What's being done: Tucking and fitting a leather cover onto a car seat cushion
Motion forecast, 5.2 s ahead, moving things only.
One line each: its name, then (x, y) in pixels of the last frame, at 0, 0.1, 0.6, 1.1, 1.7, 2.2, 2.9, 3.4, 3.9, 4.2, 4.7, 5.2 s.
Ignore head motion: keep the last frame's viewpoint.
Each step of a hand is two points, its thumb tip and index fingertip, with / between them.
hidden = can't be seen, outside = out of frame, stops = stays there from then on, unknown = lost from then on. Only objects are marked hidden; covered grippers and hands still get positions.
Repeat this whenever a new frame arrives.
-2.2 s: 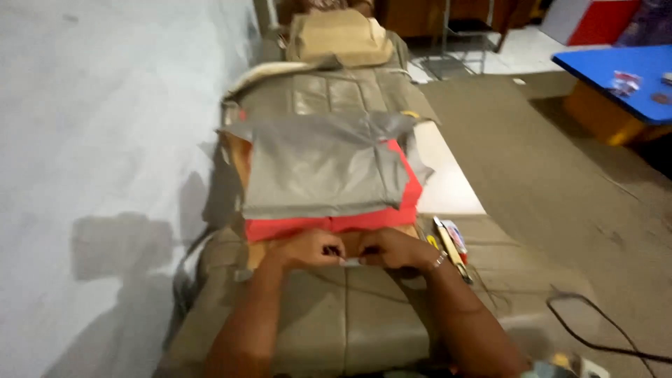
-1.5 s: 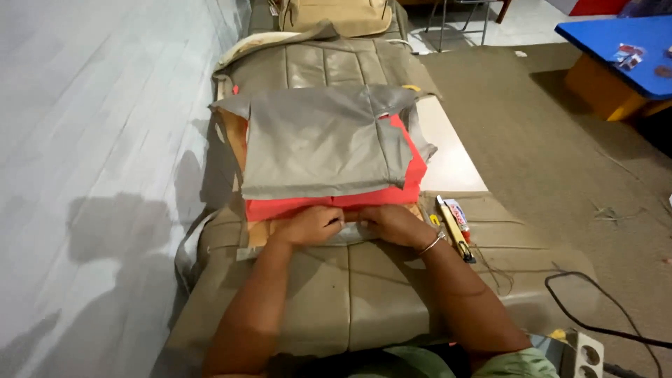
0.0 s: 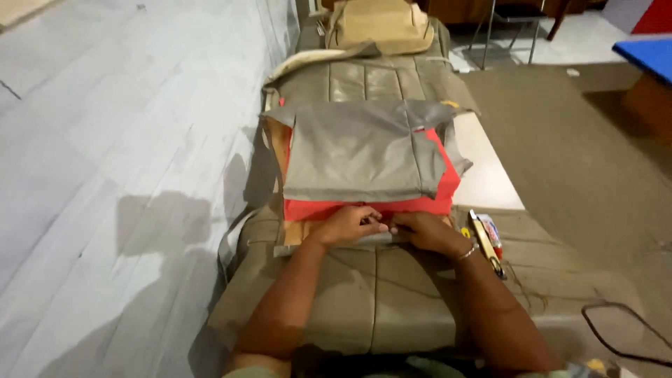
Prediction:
left hand: (384, 228)/(380, 220) (384, 229)/(380, 226) (381, 222)/(378, 223) (380, 235)/(378, 234) (374, 230)/(377, 225) (381, 229)/(381, 222) (372, 211)/(373, 209) (370, 208)/(374, 204) (373, 241)/(370, 233) (368, 235)/(366, 229) (368, 227)/(367, 225) (369, 216)/(368, 215)
right hand: (396, 234)/(387, 226) (395, 232)/(387, 224) (391, 235)/(391, 234) (392, 237)/(390, 234) (392, 240)/(390, 236) (395, 242)/(393, 240) (397, 247)/(392, 245) (386, 253)/(384, 243) (382, 233)/(384, 235) (374, 232)/(376, 224) (382, 225)/(378, 221) (384, 224)/(377, 220)

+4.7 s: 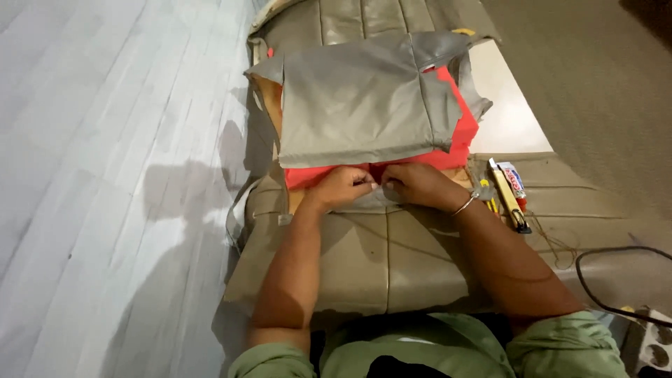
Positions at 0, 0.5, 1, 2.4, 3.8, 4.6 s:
left hand: (375, 189)/(374, 187) (375, 178)/(374, 177) (378, 193)/(376, 188) (382, 196)/(380, 192) (379, 198)/(377, 196) (383, 201)/(372, 204)
right hand: (391, 186)/(386, 182) (393, 185)/(385, 180) (391, 190)/(383, 189) (394, 194)/(390, 194) (388, 209)/(386, 206) (392, 214)/(388, 205)

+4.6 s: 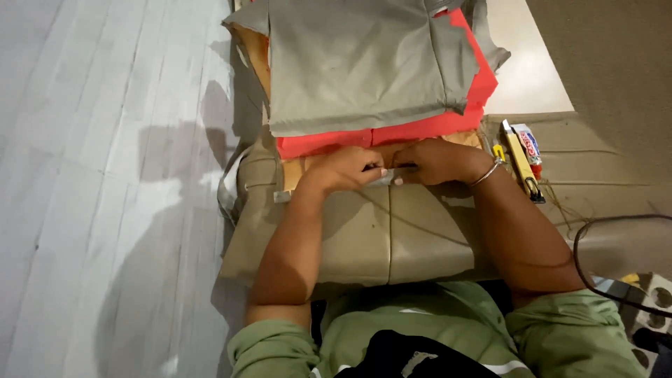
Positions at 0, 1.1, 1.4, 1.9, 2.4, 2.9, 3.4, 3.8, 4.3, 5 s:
left hand: (386, 170)/(375, 173) (386, 172)/(377, 172) (378, 166)/(370, 165) (383, 174)/(379, 168) (375, 164)/(374, 160) (375, 169)/(375, 171) (380, 168)/(376, 175) (382, 170)/(386, 166) stops
right hand: (396, 183)/(392, 173) (395, 182)/(392, 177) (400, 178)/(394, 176) (394, 179)/(392, 175) (395, 173)/(389, 171) (395, 177)/(398, 178) (393, 184)/(399, 181) (385, 187)/(384, 184) (389, 179)/(384, 178) (397, 174)/(392, 172)

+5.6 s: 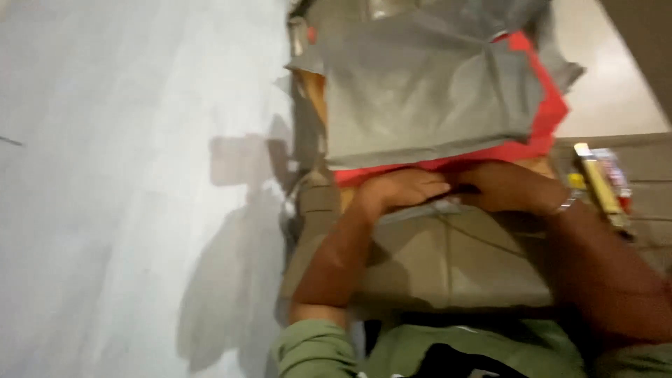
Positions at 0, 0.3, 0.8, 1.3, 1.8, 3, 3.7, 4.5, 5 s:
grey leather cover with red foam cushion: (433, 100) (436, 96) (432, 98) (426, 86) (427, 85) (426, 88) (424, 94) (430, 99) (434, 101)
left hand: (444, 190)/(439, 197) (431, 195)/(441, 202) (432, 200)/(437, 190) (431, 179)/(432, 171) (430, 174)/(433, 169) (443, 184)/(442, 182) (440, 182)/(437, 180) (437, 190)/(440, 179) (444, 192)/(442, 181)
right hand: (454, 199)/(450, 190) (453, 213)/(456, 201) (454, 189)/(455, 186) (458, 172)/(452, 162) (461, 171)/(457, 167) (445, 187)/(441, 180) (445, 181)/(445, 182) (446, 182)/(444, 185) (447, 183)/(444, 189)

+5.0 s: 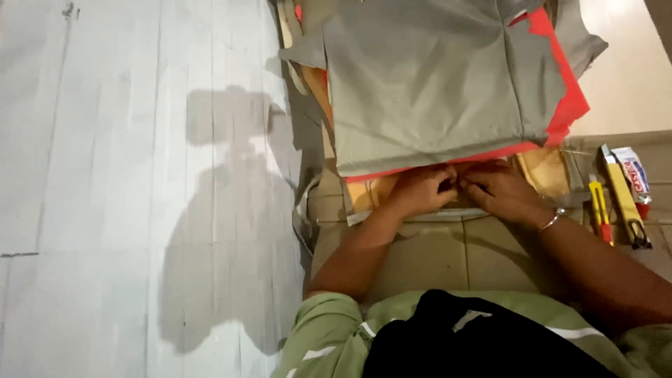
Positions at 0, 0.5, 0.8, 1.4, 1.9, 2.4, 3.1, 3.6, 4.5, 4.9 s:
grey leather cover with red foam cushion: (443, 92) (442, 93) (440, 92) (439, 89) (440, 76) (437, 70) (437, 69) (434, 56) stops
left hand: (458, 191)/(455, 176) (455, 191)/(456, 173) (456, 202)/(452, 190) (450, 180)/(448, 179) (452, 167)/(451, 166) (454, 167)/(451, 157) (453, 158)/(452, 143) (446, 141)/(450, 130) (440, 147)/(441, 134) (445, 137)/(442, 131)
right hand: (460, 181)/(457, 183) (463, 185)/(461, 180) (463, 204)/(463, 185) (482, 187)/(451, 168) (461, 174)/(462, 173) (461, 161)/(462, 156) (460, 140)/(460, 135) (456, 138)/(458, 130) (475, 127)/(474, 120) (467, 127)/(467, 123)

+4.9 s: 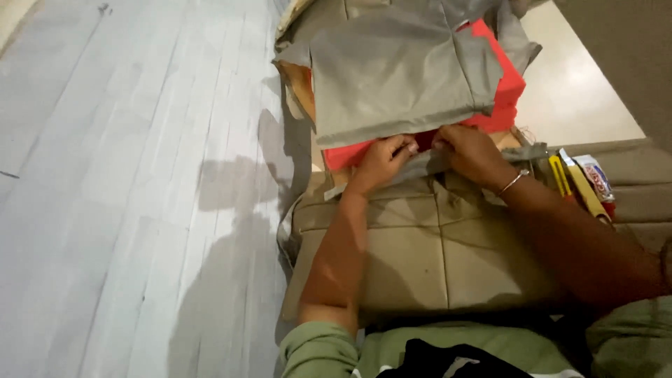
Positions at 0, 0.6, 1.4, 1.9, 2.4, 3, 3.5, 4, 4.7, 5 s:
left hand: (417, 151)/(416, 148) (419, 152)/(421, 149) (402, 159)/(405, 163) (412, 157)/(414, 150) (415, 146)/(414, 146) (419, 152)/(408, 152) (415, 158)/(412, 146) (405, 135)/(406, 142) (402, 147)/(413, 130) (379, 143)/(393, 144)

